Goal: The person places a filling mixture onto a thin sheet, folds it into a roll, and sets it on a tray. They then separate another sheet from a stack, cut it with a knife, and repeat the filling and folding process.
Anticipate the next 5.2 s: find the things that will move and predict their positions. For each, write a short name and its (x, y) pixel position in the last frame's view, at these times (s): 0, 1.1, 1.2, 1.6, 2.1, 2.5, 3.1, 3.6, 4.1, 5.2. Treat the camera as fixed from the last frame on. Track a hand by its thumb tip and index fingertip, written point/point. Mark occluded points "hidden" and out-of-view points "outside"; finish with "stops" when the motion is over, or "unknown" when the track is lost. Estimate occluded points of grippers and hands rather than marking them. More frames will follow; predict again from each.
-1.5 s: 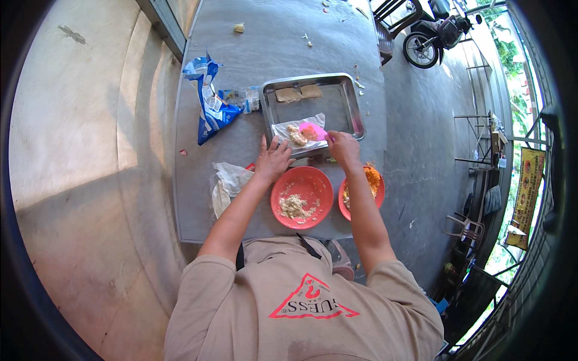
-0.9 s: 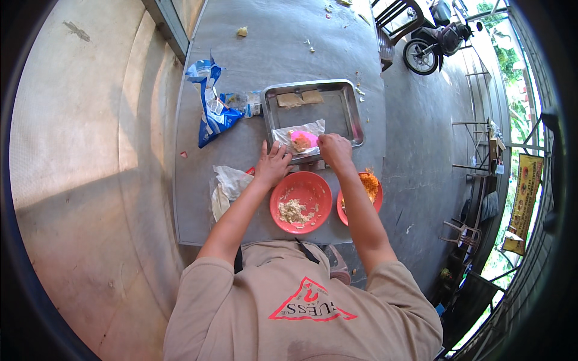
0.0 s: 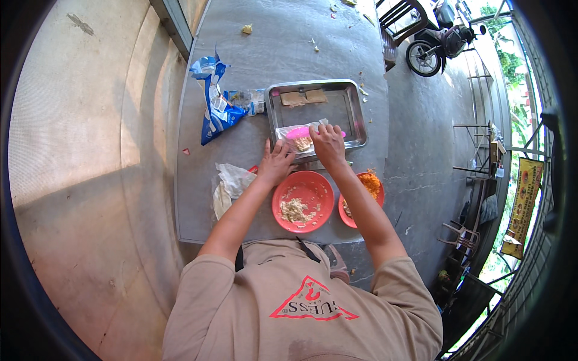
pink plastic spoon: (303, 133) (319, 134) (323, 133) (325, 136) (323, 133) (330, 128) (319, 206) (317, 210) stops
left hand: (295, 167)/(293, 153) (294, 167)/(292, 154) (294, 167)/(291, 154) (293, 168)/(292, 153) (293, 168)/(292, 153) (294, 168)/(291, 153) (292, 159)/(291, 152) (293, 152)/(291, 152) (295, 151)/(292, 151) (294, 146)/(292, 145)
right hand: (317, 136)/(313, 129) (328, 140)/(331, 140) (331, 139)/(335, 139) (330, 142)/(335, 141) (330, 139)/(334, 136) (336, 138)/(340, 137) (330, 210)/(332, 211) (325, 215)/(333, 217) (325, 175)/(330, 172) (312, 146)/(313, 145)

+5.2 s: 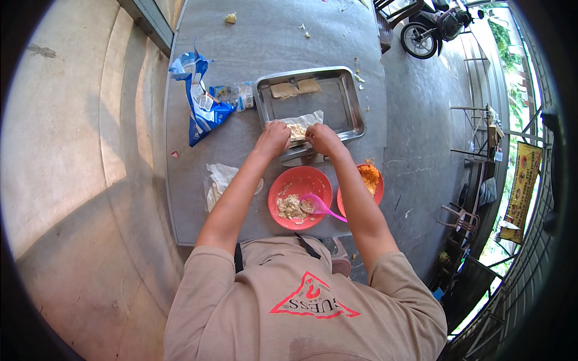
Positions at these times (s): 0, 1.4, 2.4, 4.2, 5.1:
left hand: (288, 139)/(286, 138) (286, 134)/(287, 130) (289, 148)/(292, 133) (260, 138)/(258, 125) (253, 135)/(251, 121)
right hand: (307, 138)/(308, 137) (292, 147)/(296, 134) (291, 148)/(299, 133) (318, 118)/(323, 113) (308, 126)/(311, 118)

